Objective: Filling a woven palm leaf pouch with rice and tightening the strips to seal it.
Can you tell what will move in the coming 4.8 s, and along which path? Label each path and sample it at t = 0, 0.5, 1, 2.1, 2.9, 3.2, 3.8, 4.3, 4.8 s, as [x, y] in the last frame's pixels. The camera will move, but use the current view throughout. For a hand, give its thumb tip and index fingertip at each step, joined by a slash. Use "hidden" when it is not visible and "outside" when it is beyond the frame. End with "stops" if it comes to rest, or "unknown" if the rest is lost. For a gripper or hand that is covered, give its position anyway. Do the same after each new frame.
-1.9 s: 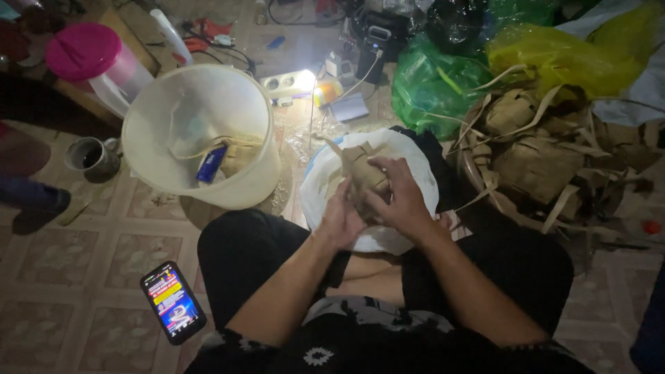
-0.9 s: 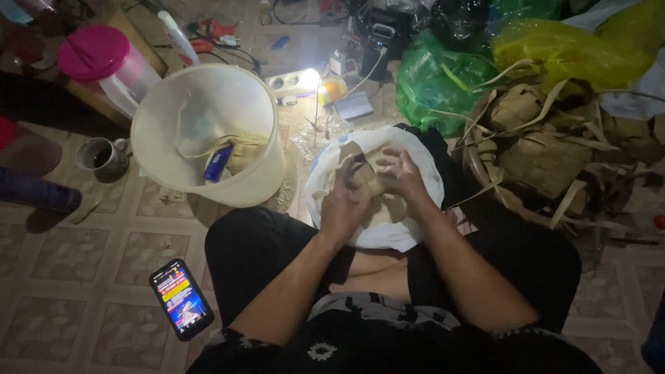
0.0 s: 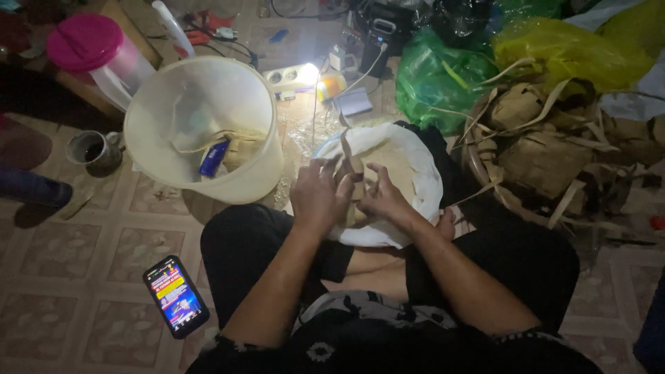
woven palm leaf pouch: [350, 190] [351, 183] [348, 193] [360, 190] [360, 188] [362, 188] [361, 189] [371, 187] [364, 194]
left hand: [348, 176]/[339, 155] [365, 202]/[360, 187] [348, 181]/[344, 169] [377, 200]/[363, 149] [376, 199]/[365, 155] [378, 205]/[368, 156] [377, 203]/[373, 159] [382, 206]/[376, 162] [377, 218]/[370, 174]
right hand: [351, 202]/[369, 165] [368, 181]/[365, 153] [352, 191]/[351, 181] [370, 186]/[377, 173] [382, 154]/[374, 147] [369, 168]/[373, 161] [383, 159]/[381, 148] [391, 170]/[386, 159] [419, 127]/[414, 128]

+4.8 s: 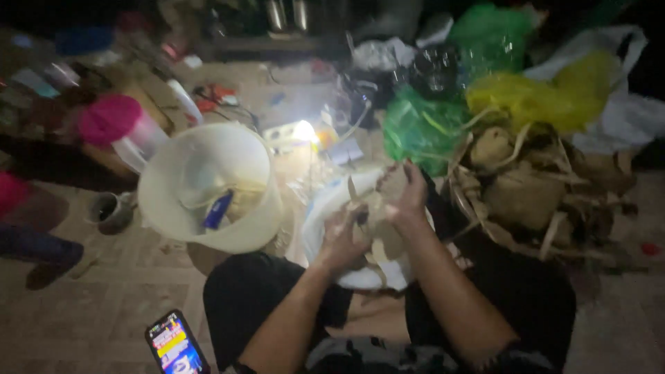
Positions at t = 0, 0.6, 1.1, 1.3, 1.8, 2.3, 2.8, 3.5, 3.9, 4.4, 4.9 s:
left hand: [372, 249]/[363, 207] [373, 234]/[365, 193] stops
right hand: [405, 162]/[401, 163] [361, 201]/[364, 205] [400, 160]/[387, 168] [402, 157]/[382, 165] [376, 228]/[373, 196] [401, 156]/[386, 166] [373, 192]/[374, 204] [400, 153]/[383, 164] [356, 202]/[364, 212] [400, 159]/[388, 168] [381, 188]/[378, 192]

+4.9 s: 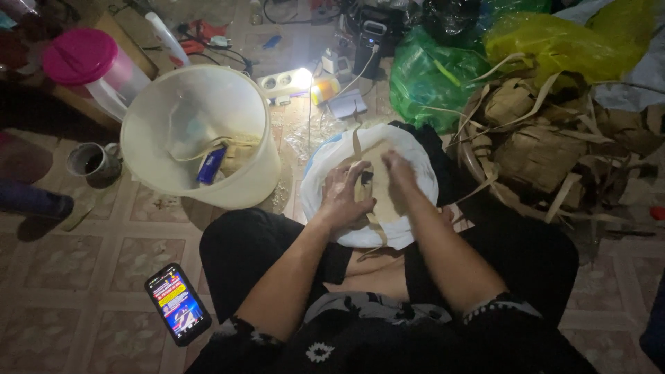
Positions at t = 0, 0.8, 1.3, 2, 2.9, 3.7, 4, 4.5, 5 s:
right hand: [384, 152]/[381, 157] [410, 115]/[396, 124] [367, 160]/[364, 165] [412, 114]/[395, 127] [404, 127]/[395, 133] [380, 166]/[385, 157] [385, 143]/[389, 156] [395, 122]/[380, 130] [381, 174]/[372, 165]

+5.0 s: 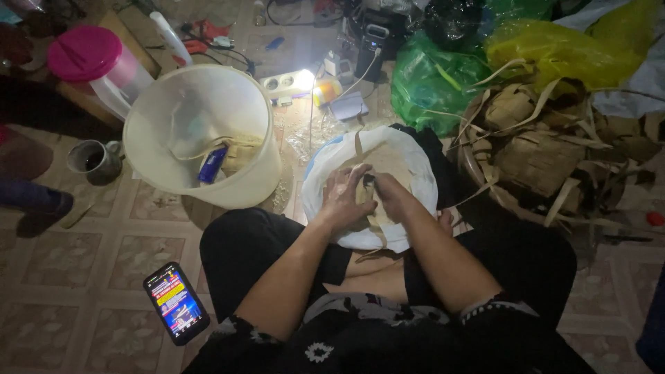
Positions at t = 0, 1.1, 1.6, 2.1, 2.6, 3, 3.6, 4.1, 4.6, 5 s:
right hand: [381, 179]/[373, 170] [379, 164]/[380, 159] [382, 146]/[387, 152] [393, 136]/[385, 148] [376, 164]/[375, 168] [385, 150]/[380, 155] [389, 143]/[385, 153] [387, 145]/[383, 157] [379, 149]/[378, 164] [378, 152]/[377, 165]

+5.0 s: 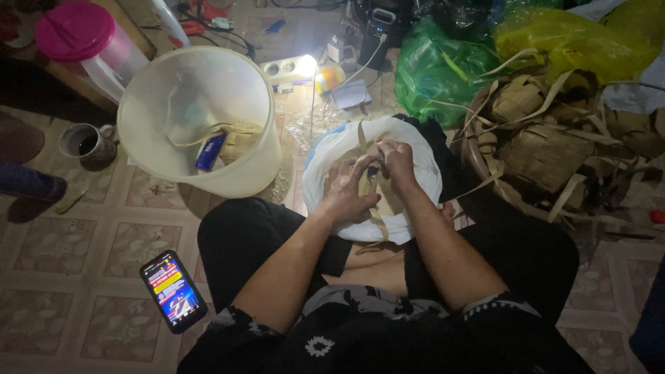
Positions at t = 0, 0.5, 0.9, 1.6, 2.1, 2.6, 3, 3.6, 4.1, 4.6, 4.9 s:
right hand: [380, 141]/[379, 155] [379, 139]/[379, 156] [379, 141]/[378, 155] [380, 142]/[378, 157] [380, 144]/[378, 157] [384, 143]/[383, 154] [373, 159]/[368, 162] [403, 124]/[392, 138] [386, 156]/[383, 154] [417, 123]/[411, 128] [411, 123]/[405, 128]

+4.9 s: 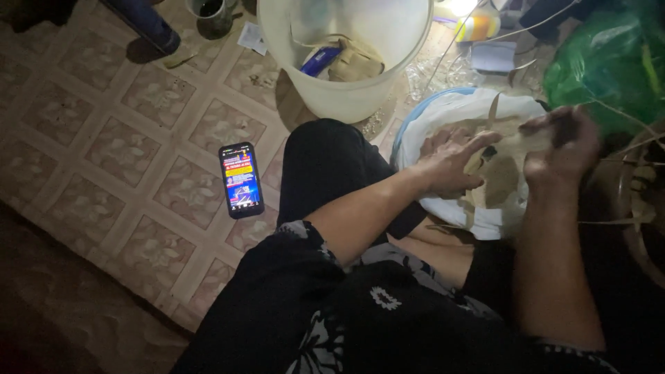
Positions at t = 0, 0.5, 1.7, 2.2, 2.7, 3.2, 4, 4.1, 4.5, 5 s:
left hand: [478, 182]/[499, 137] [476, 180]/[499, 134] [490, 184]/[507, 135] stops
right hand: [574, 111]/[562, 114] [499, 139]/[495, 137] [505, 138]/[493, 135] [575, 103]/[558, 103] [519, 128]/[519, 121] [500, 131]/[491, 133] [539, 113]/[532, 118] [540, 112]/[528, 121] [536, 112]/[526, 121] [530, 113]/[519, 121]

